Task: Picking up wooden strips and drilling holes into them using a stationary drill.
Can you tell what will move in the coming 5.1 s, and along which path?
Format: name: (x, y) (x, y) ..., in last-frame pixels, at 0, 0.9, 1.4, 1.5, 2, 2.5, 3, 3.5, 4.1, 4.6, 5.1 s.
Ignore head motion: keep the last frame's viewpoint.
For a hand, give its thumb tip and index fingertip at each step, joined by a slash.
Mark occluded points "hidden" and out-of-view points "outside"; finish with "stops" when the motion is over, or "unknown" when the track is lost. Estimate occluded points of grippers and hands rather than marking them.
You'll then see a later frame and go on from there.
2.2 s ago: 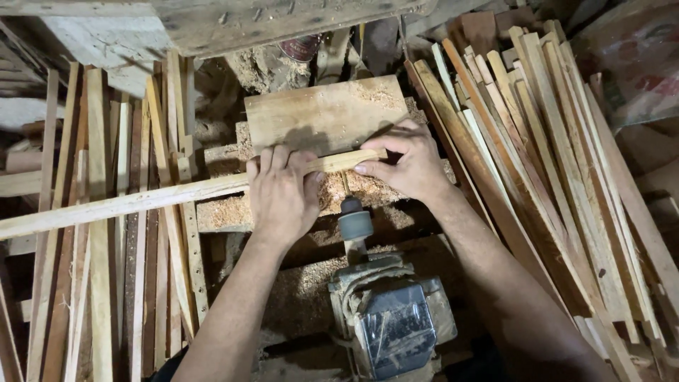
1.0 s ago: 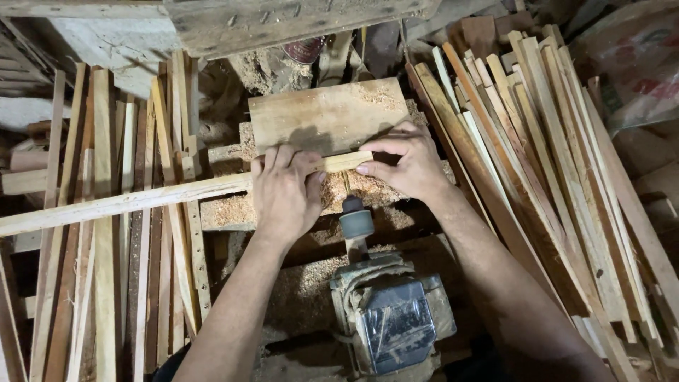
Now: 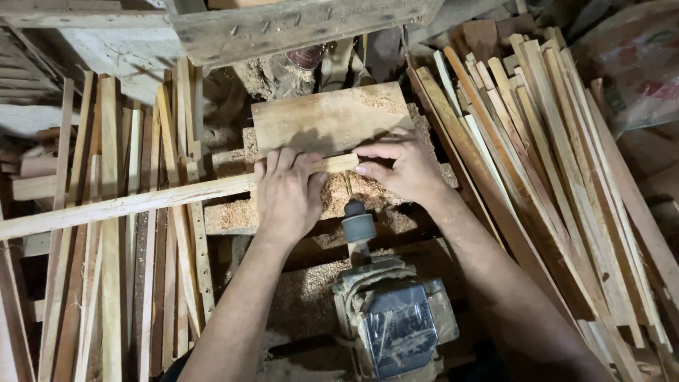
pale wooden strip: (180, 195) (180, 199) (172, 206) (164, 221) outside outside outside outside hidden hidden hidden
reddish-brown wooden strip: (511, 161) (511, 161) (511, 161) (511, 161) (511, 161) (511, 161) (511, 161) (511, 161) (511, 161) (529, 183) (504, 197)
left hand: (323, 174)/(320, 163) (321, 182)/(320, 171) (255, 191)/(226, 182) (204, 213)/(195, 200) (98, 228)/(95, 245) outside (30, 359)/outside (136, 265)/(116, 235) (536, 221)/(513, 193) (541, 231)/(513, 216) (567, 257)/(539, 247)
right hand: (361, 170)/(356, 154) (362, 174)/(359, 161) (366, 161)/(365, 143) (364, 167)/(366, 144) (52, 372)/(126, 311) outside outside (102, 279)/(100, 255) (522, 198)/(530, 187) (558, 187)/(545, 198) (547, 203)/(543, 209)

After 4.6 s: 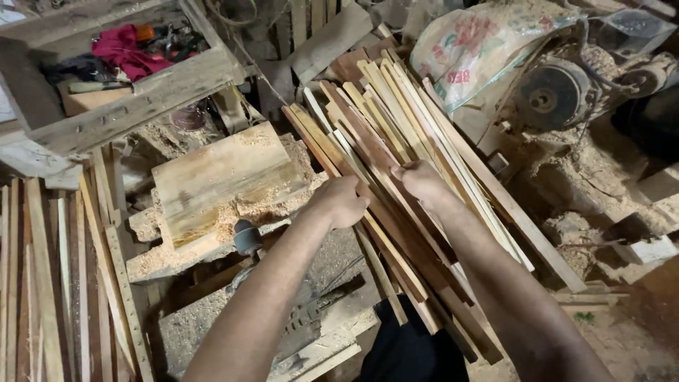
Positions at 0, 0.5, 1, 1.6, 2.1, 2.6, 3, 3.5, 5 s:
pale wooden strip with yellowish ends: hidden hidden hidden (423, 162) (421, 162) (402, 153) (362, 166) (291, 164) (303, 152)
reddish-brown wooden strip: (386, 170) (371, 186) (375, 189) (373, 187) (373, 187) (373, 187) hidden hidden hidden
left hand: (367, 203)/(358, 198) (385, 216)/(377, 215) (403, 212)/(392, 206) (399, 203)/(390, 192) (393, 199)/(388, 189) (368, 194)/(366, 191) (333, 191)/(329, 179) (180, 208)/(171, 196) (221, 209)/(215, 197)
right hand: (396, 167)/(395, 178) (385, 181)/(387, 187) (413, 176)/(413, 173) (411, 161)/(412, 163) (410, 163)/(414, 163) (402, 142)/(394, 145) (341, 162)/(344, 161) (286, 171)/(275, 164) (245, 192)/(246, 178)

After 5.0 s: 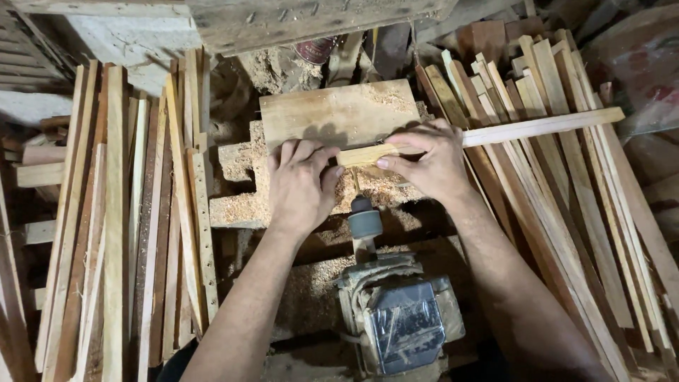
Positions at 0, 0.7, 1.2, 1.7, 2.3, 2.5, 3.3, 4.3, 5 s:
pale wooden strip with yellowish ends: (480, 136) (478, 140) (472, 139) (463, 142) (463, 144) (458, 144) (451, 144) (437, 145) (432, 145)
left hand: (338, 172)/(335, 155) (339, 172)/(338, 157) (337, 169)/(335, 144) (338, 174)/(333, 160) (336, 176)/(334, 163) (337, 177)/(331, 161) (326, 175)/(322, 161) (325, 173)/(321, 160) (323, 176)/(316, 162)
right hand: (380, 163)/(389, 146) (383, 165)/(391, 149) (378, 157)/(384, 144) (367, 164)/(376, 150) (367, 170)/(377, 155) (367, 169)/(378, 152) (377, 164)/(387, 148) stops

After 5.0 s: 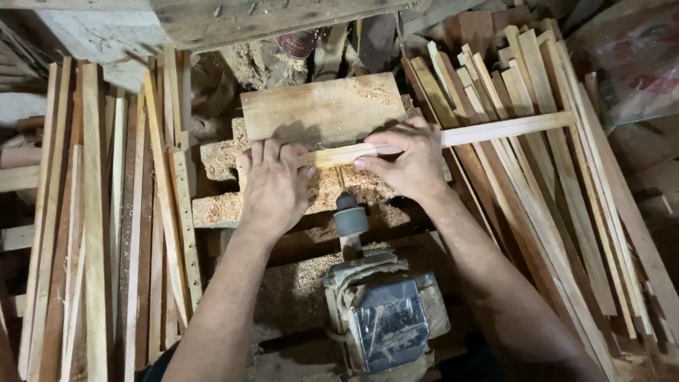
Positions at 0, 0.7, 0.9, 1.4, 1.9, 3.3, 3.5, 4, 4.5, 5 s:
pale wooden strip with yellowish ends: (417, 140) (409, 141) (407, 141) (406, 144) (393, 140) (379, 145) (380, 146) (380, 149) (371, 149) (364, 150)

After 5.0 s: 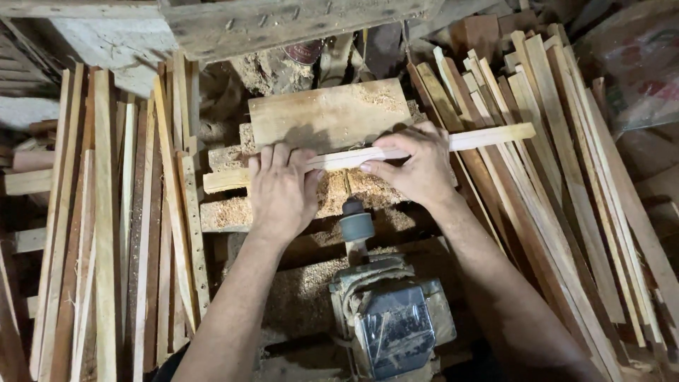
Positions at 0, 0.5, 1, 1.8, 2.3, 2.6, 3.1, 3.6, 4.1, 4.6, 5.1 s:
pale wooden strip with yellowish ends: (370, 156) (371, 159) (358, 152) (354, 158) (354, 160) (354, 162) (340, 159) (339, 162) (339, 165) (324, 160) (323, 164)

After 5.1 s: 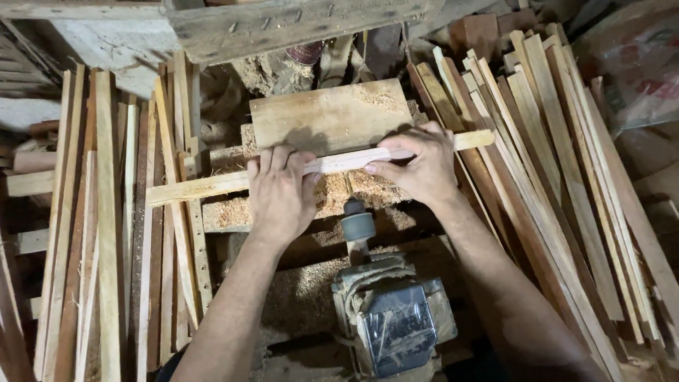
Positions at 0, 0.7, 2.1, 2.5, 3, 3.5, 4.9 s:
pale wooden strip with yellowish ends: (325, 164) (310, 162) (294, 166) (290, 169) (290, 173) (277, 170) (258, 176)

